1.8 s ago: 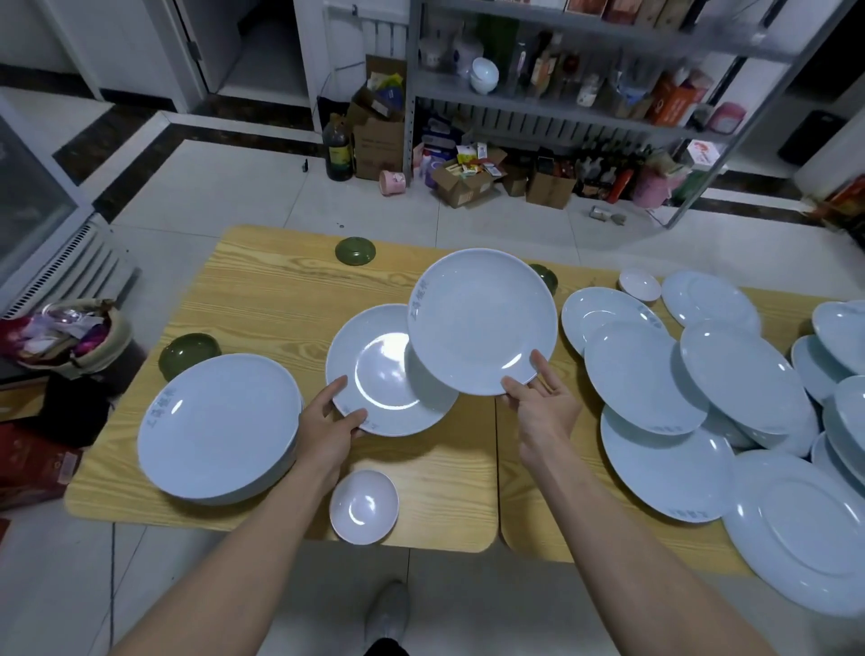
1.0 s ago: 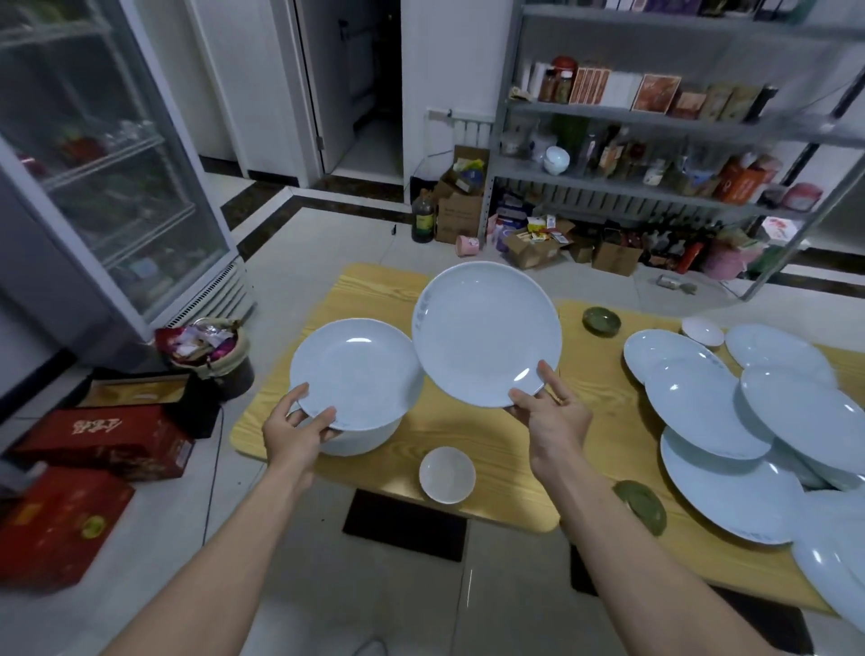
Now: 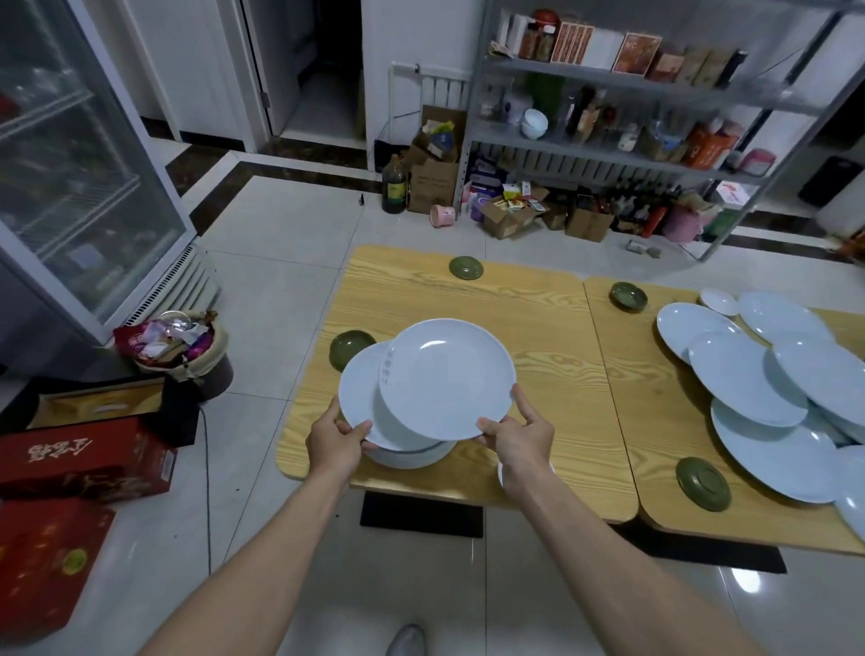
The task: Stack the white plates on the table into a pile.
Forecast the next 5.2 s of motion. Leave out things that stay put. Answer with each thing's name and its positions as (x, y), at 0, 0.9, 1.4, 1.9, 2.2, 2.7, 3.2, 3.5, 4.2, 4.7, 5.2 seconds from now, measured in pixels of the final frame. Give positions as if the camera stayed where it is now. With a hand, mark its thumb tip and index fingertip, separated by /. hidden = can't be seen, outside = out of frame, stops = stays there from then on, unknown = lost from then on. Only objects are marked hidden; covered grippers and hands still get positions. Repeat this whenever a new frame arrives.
white deep plate: (447, 379) (409, 394) stops
white plate: (824, 379) (824, 379) (824, 379) (824, 379) (824, 379) (824, 379) (824, 379) (824, 379) (845, 342) (843, 348) (770, 317)
white plate: (746, 379) (746, 379) (746, 379) (746, 379) (746, 379) (746, 379) (746, 379) (746, 379) (746, 379) (745, 378) (667, 351)
left hand: (366, 423)/(340, 387) (345, 411)/(344, 382) (405, 385)/(395, 349) (632, 382)/(622, 329) (769, 401)/(759, 346) (828, 372)/(820, 328) (811, 381)/(798, 344) (796, 389)/(778, 355) (735, 391)/(709, 362) (721, 392)/(705, 375) (651, 383)/(626, 359)
right hand: (473, 425)/(509, 391) (441, 436)/(468, 405) (451, 417)/(474, 357) (668, 396)/(710, 331) (798, 415)/(849, 354) (863, 385)/outside outside outside outside outside (810, 359)/(821, 343)

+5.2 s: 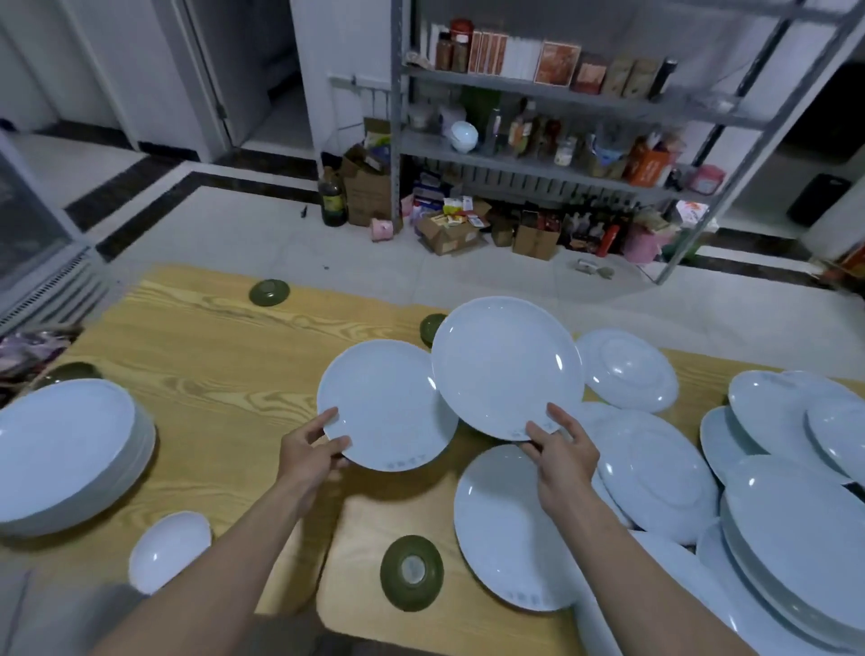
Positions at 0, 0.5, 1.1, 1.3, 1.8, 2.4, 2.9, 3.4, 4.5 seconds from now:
white plate: (507, 368) (398, 372) (334, 394) (310, 413) (302, 421) (299, 418) (296, 403) stops
white plate: (387, 404) (276, 408) (266, 419) (259, 420) hidden hidden hidden hidden hidden
left hand: (350, 444)/(338, 412) (230, 438)/(229, 410) (212, 446)/(225, 425) (211, 445)/(219, 430) (214, 443)/(213, 435) (206, 447)/(212, 437) (236, 417)/(240, 389) (404, 410)/(410, 354) (780, 532)/(768, 478)
right hand: (524, 425)/(544, 406) (391, 422)/(414, 405) (329, 439)/(342, 426) (308, 453)/(319, 438) (303, 457)/(336, 435) (311, 456)/(316, 440) (288, 436)/(328, 394) (425, 431)/(467, 371) outside

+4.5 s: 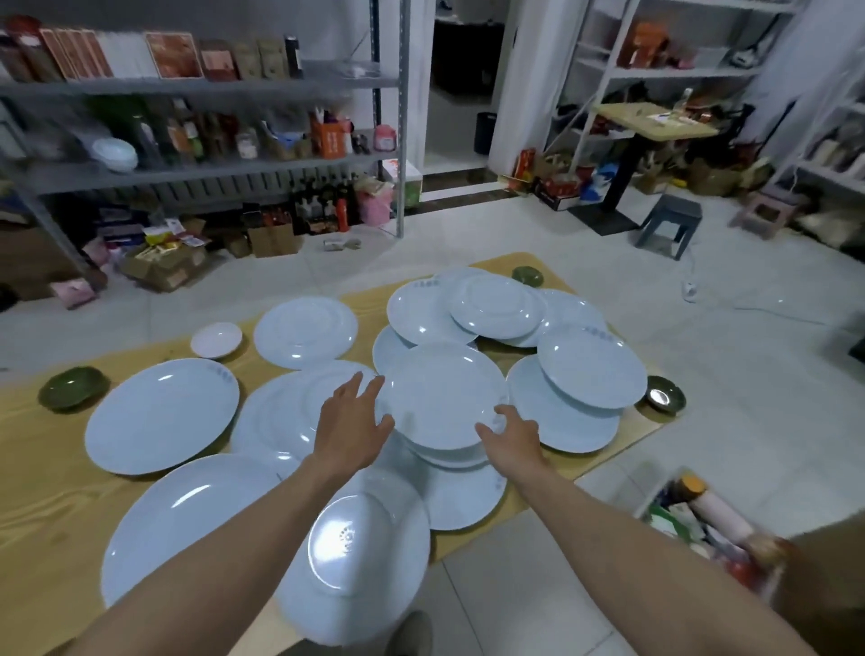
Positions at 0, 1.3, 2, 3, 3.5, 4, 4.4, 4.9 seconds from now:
white plate: (443, 395) (540, 317) (623, 308) (611, 286) (510, 282) (246, 377) outside outside
white plate: (592, 365) (592, 365) (592, 365) (569, 342) (451, 348) (110, 560) outside outside
left hand: (389, 412)/(378, 373) (470, 381)/(457, 352) (582, 374)/(567, 351) (563, 371)/(541, 343) (447, 402)/(407, 365) outside outside outside
right hand: (478, 421)/(495, 407) (575, 358)/(583, 339) (672, 342)/(674, 330) (662, 322)/(665, 305) (577, 331)/(577, 304) (332, 451)/(337, 403) (38, 526)/(53, 470) outside

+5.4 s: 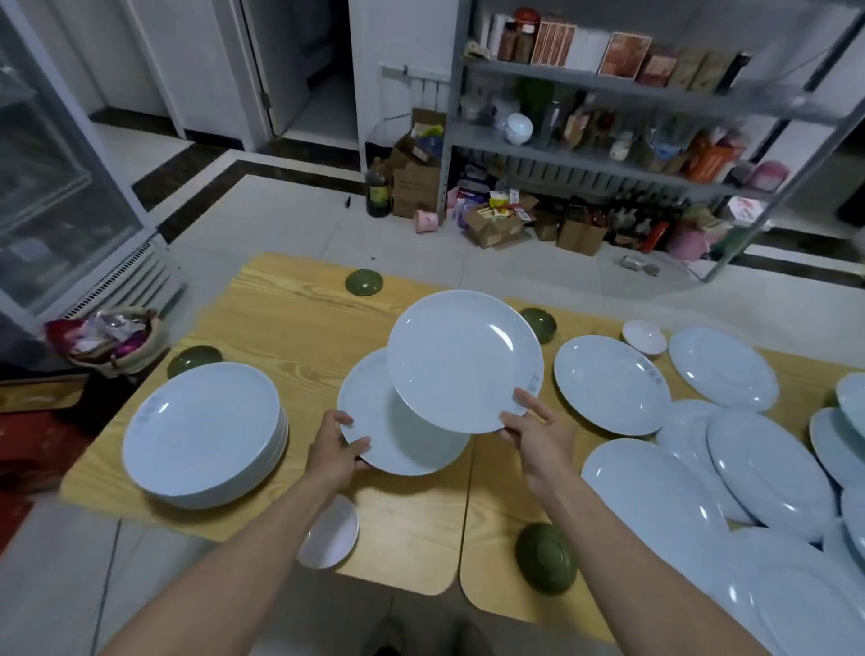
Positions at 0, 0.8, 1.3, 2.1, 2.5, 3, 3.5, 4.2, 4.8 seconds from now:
white plate: (465, 361) (418, 403) (414, 400) (387, 395) stops
white plate: (401, 413) (378, 421) hidden hidden hidden hidden hidden hidden hidden
left hand: (367, 440)/(353, 424) (343, 413)/(339, 419) (368, 392)/(367, 385) (698, 459)/(688, 403) (765, 468)/(749, 417) outside/(851, 451) outside/(852, 489) outside/(855, 522) outside
right hand: (500, 412)/(511, 388) (445, 435)/(467, 409) (454, 420)/(465, 415) (718, 481)/(766, 428) (789, 496)/(837, 457) outside outside outside outside

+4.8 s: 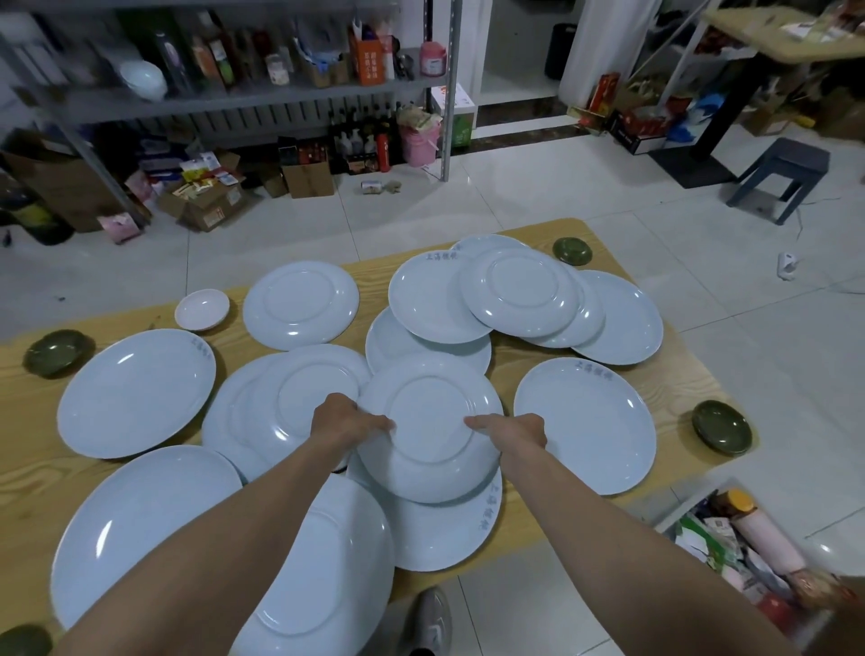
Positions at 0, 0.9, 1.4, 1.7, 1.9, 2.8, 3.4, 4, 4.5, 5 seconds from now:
white plate: (430, 426) (312, 324) (227, 354) (209, 336) (201, 320) (142, 323) outside outside outside outside
white plate: (136, 392) (136, 392) (136, 392) (136, 392) (136, 392) (103, 384) outside outside outside outside
left hand: (396, 424)/(360, 424) (237, 345)/(219, 323) (147, 378)/(121, 339) (98, 363)/(89, 342) (77, 408)/(57, 389) (61, 448)/(11, 418) outside outside outside outside
right hand: (459, 419)/(496, 426) (371, 337)/(402, 310) (279, 397)/(301, 343) (251, 394)/(285, 341) (237, 378)/(272, 329) (179, 380)/(226, 333) outside/(40, 363) outside outside outside

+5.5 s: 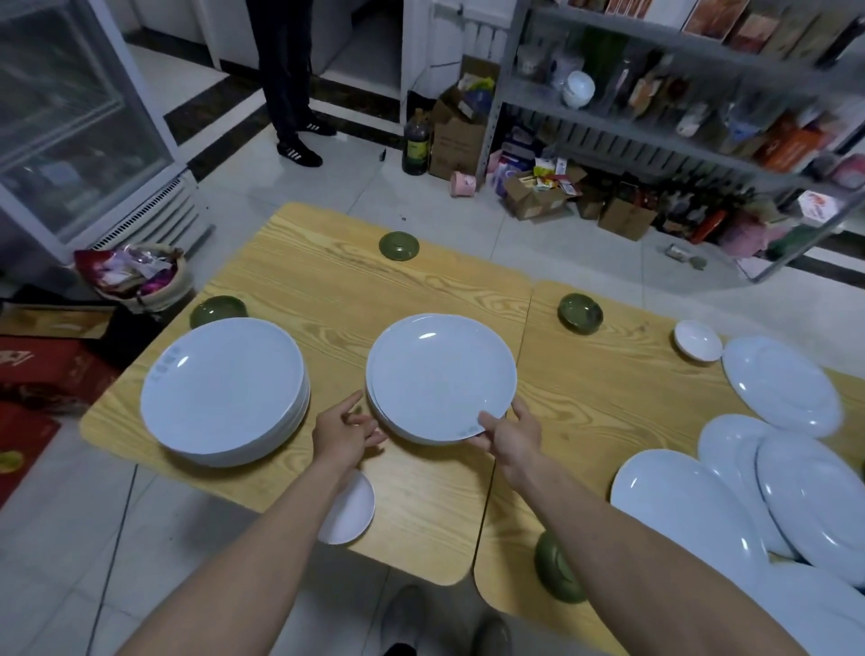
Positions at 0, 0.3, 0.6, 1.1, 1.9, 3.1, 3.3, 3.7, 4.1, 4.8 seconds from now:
left hand: (373, 429)/(359, 394) (352, 420)/(351, 393) (424, 396)/(417, 365) (696, 493)/(695, 438) outside outside outside outside outside outside
right hand: (476, 421)/(502, 395) (480, 417)/(486, 421) (488, 430)/(505, 390) (757, 526)/(790, 466) outside outside outside outside outside outside

